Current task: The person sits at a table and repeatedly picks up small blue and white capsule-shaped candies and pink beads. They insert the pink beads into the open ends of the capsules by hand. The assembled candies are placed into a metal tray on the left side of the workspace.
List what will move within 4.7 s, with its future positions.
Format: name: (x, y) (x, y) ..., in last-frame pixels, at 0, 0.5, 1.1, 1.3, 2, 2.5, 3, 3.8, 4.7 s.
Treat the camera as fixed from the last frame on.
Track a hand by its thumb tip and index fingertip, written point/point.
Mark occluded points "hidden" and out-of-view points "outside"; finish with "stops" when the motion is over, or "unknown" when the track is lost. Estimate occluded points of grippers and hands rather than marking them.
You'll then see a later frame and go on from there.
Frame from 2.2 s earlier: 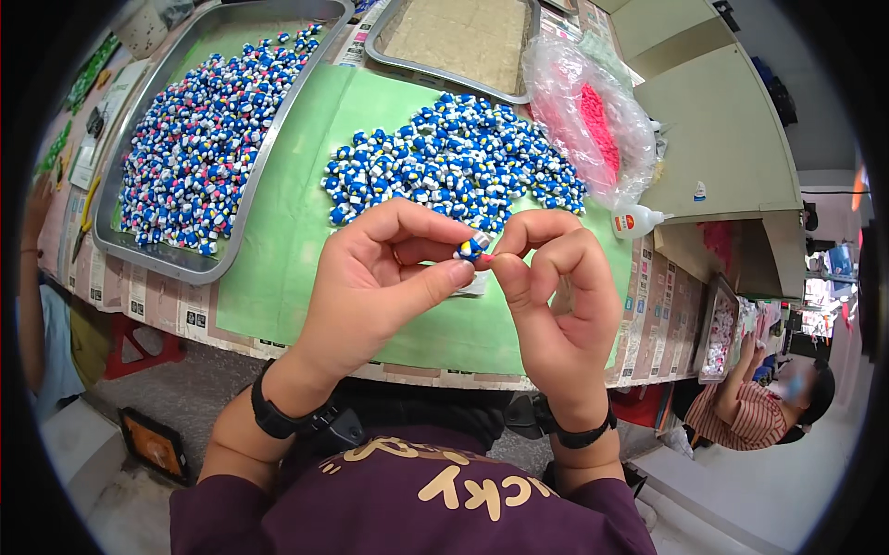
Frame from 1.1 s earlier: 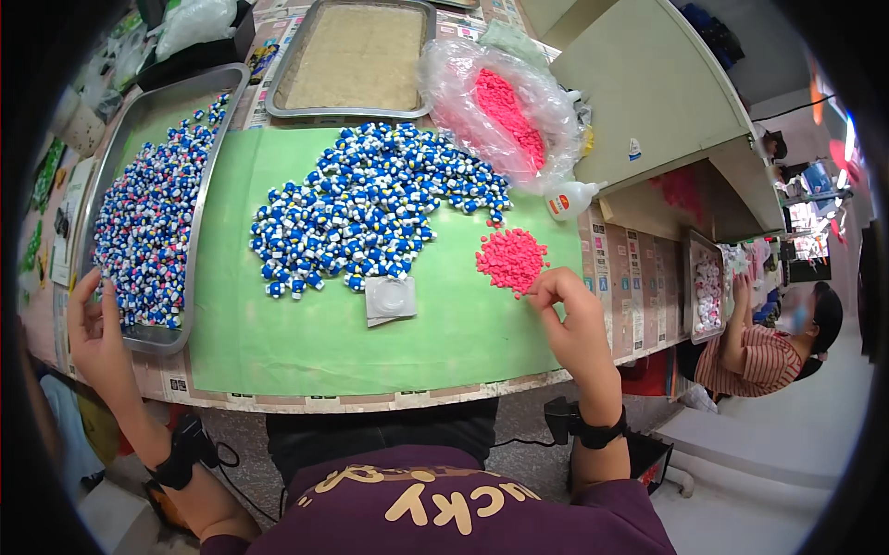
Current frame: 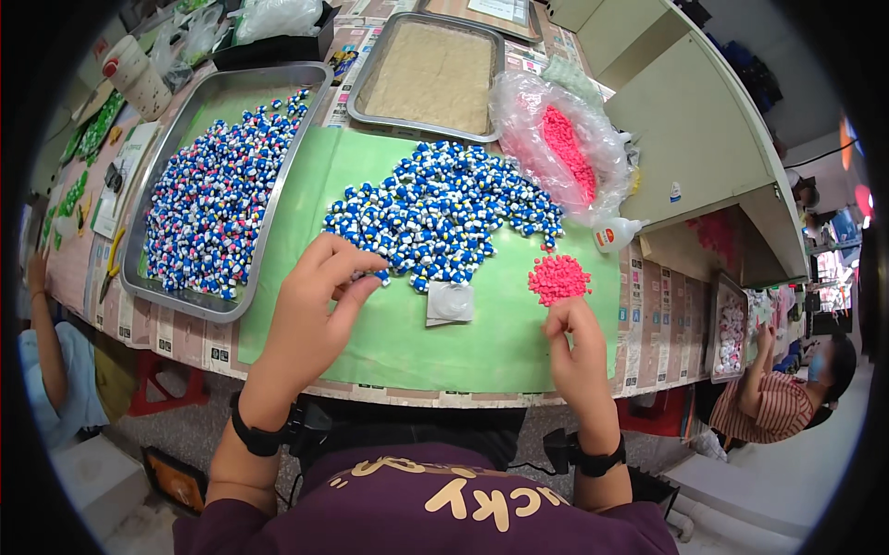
blue and white capsule: (379, 276) (383, 277) (387, 279) (389, 285) (435, 270) (438, 274) (254, 260) hidden hidden
pink bead: hidden (478, 335) (465, 315) (461, 308) (445, 281) hidden hidden hidden hidden
left hand: (374, 287)/(382, 275) (469, 330)/(475, 331) (389, 291)/(404, 268) (384, 297)/(392, 265) (424, 295)/(418, 263) (433, 304)/(424, 280) (256, 275)/(244, 265) (351, 294)/(346, 279) (459, 322)/(468, 311)
right hand: (551, 329)/(555, 329) (482, 336)/(510, 346) (500, 303)/(498, 305) (495, 303)/(487, 306) (451, 284)/(487, 300) (441, 287)/(476, 289) (556, 287)/(583, 282) (532, 273)/(530, 270) (479, 321)/(509, 324)

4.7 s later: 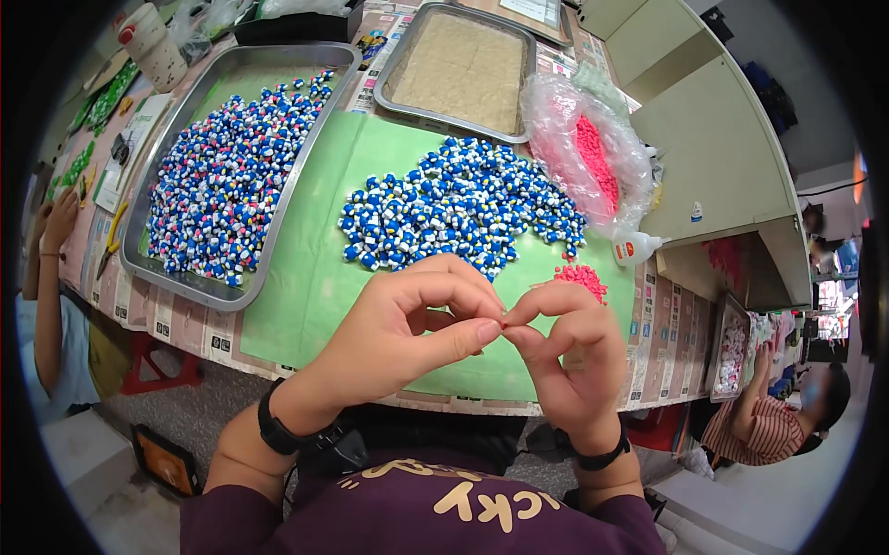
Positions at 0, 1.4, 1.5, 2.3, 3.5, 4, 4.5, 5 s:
blue and white capsule: hidden (471, 281) (472, 281) (328, 249) hidden hidden hidden hidden
pink bead: (503, 326) (482, 289) (482, 289) hidden hidden hidden hidden hidden
blue and white capsule: hidden hidden hidden hidden (361, 255) (372, 265) (383, 276) (394, 288)
left hand: (489, 332)/(498, 321) (464, 302)/(463, 263) (467, 303)/(465, 264) (321, 262)/(319, 253) (363, 265)/(369, 244) (475, 320)/(487, 311) (463, 335)/(468, 333) (398, 302)/(409, 268)
right hand: (508, 331)/(541, 339) (494, 290)/(537, 297) (494, 289)/(537, 296) (605, 254)/(625, 260) (550, 286)/(548, 286) (492, 325)/(506, 334) (485, 369)/(487, 363) (516, 306)/(507, 303)

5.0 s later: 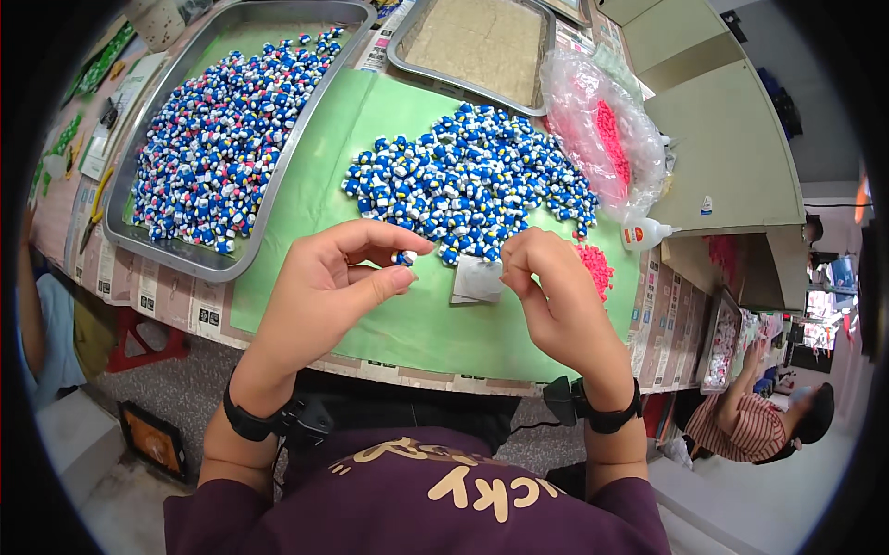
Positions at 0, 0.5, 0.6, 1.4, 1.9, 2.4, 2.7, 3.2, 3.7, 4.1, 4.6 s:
blue and white capsule: (404, 258) (476, 256) (489, 256) (484, 296) hidden hidden hidden hidden hidden hidden hidden
pink bead: hidden (516, 282) (512, 279) (481, 306) hidden hidden hidden hidden hidden hidden hidden
pink bead: hidden hidden hidden hidden hidden hidden hidden hidden (500, 326) (503, 318) (504, 300)
left hand: (407, 274)/(421, 237) (469, 284)/(466, 237) (483, 286)/(476, 242) (471, 313)/(479, 288) (182, 186)/(171, 160) (402, 256)/(408, 241) (398, 262)/(412, 252) (398, 256)/(407, 249) (488, 321)/(497, 322) (489, 328)/(492, 315) (457, 283)/(477, 261)
right hand: (528, 283)/(521, 280) (526, 283)/(555, 293) (519, 283)/(549, 294) (482, 307)/(536, 288) (586, 241)/(590, 237) (580, 235)/(584, 231) (574, 237)/(576, 232) (565, 249)/(570, 244) (505, 328)/(528, 333) (508, 323)/(539, 321) (529, 275)/(549, 278)

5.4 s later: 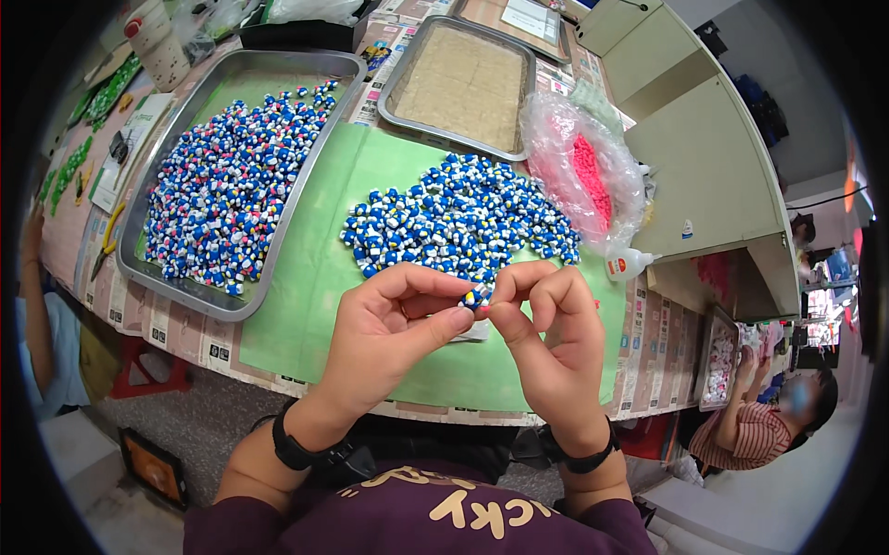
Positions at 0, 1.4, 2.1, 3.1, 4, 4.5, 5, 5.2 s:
blue and white capsule: hidden hidden hidden (402, 285) (478, 294) (385, 284) hidden hidden
left hand: (462, 318)/(461, 287) (417, 312)/(433, 297) (424, 319)/(439, 301) (398, 297)/(412, 264) (466, 318)/(468, 284) (371, 302)/(368, 288) (216, 234)/(216, 204) (360, 286)/(370, 267)
right hand: (489, 313)/(536, 322) (557, 292)/(557, 292) (523, 329)/(528, 326) (518, 320)/(505, 315) (487, 305)/(518, 322) (558, 304)/(597, 295) (556, 318)/(560, 316) (554, 316)/(554, 315)

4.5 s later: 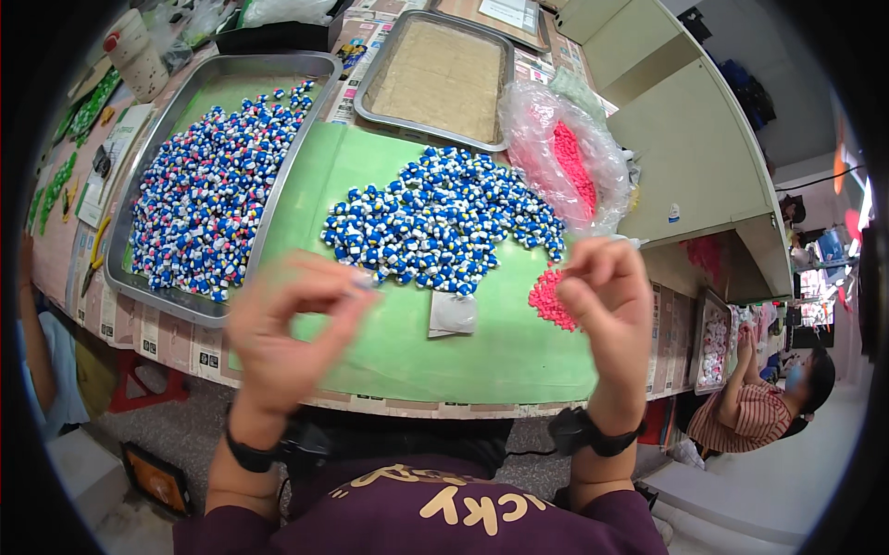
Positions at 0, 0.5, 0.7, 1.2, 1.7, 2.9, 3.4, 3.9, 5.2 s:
blue and white capsule: hidden hidden hidden (382, 282) (436, 335) (415, 294) (450, 291) (421, 317) hidden
pink bead: hidden hidden hidden hidden (484, 357) (484, 304) (457, 301) (414, 325) hidden
left hand: (353, 301)/(349, 287) (198, 241)/(196, 212) (343, 285)/(352, 265) (383, 293)/(378, 279) (448, 347)/(463, 334) (407, 310)/(419, 278) (435, 313)/(435, 280) (401, 324)/(398, 305) (357, 281)/(366, 269)
right hand: (543, 293)/(583, 283) (544, 307)/(548, 306) (542, 306)/(542, 305) (534, 309)/(538, 308) (492, 354)/(522, 362) (497, 303)/(517, 314) (464, 307)/(503, 325) (497, 311)/(557, 305) (540, 293)/(535, 294)

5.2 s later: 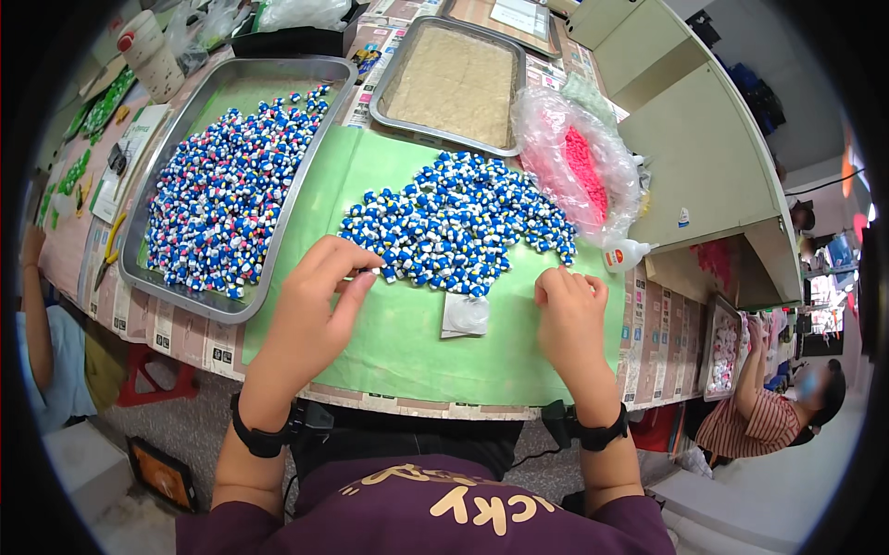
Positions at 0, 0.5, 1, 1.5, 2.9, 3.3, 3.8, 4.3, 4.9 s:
blue and white capsule: (372, 271) (464, 336) (427, 305) (394, 277) (304, 260) hidden hidden hidden hidden
blue and white capsule: hidden hidden hidden hidden hidden hidden (365, 274) (391, 292) (400, 290)
left hand: (369, 282)/(379, 270) (477, 352)/(489, 340) (478, 342)/(478, 333) (398, 292)/(404, 262) (306, 279)/(294, 273) (177, 249)/(169, 235) (373, 287)/(366, 265) (391, 297)/(400, 284) (466, 340)/(469, 340)
right hand: (549, 297)/(545, 297) (499, 343)/(532, 347) (501, 343)/(541, 331) (510, 309)/(503, 310) (577, 271)/(601, 273) (557, 287)/(559, 285) (553, 284)/(553, 282) (526, 306)/(532, 302) (486, 345)/(498, 350)

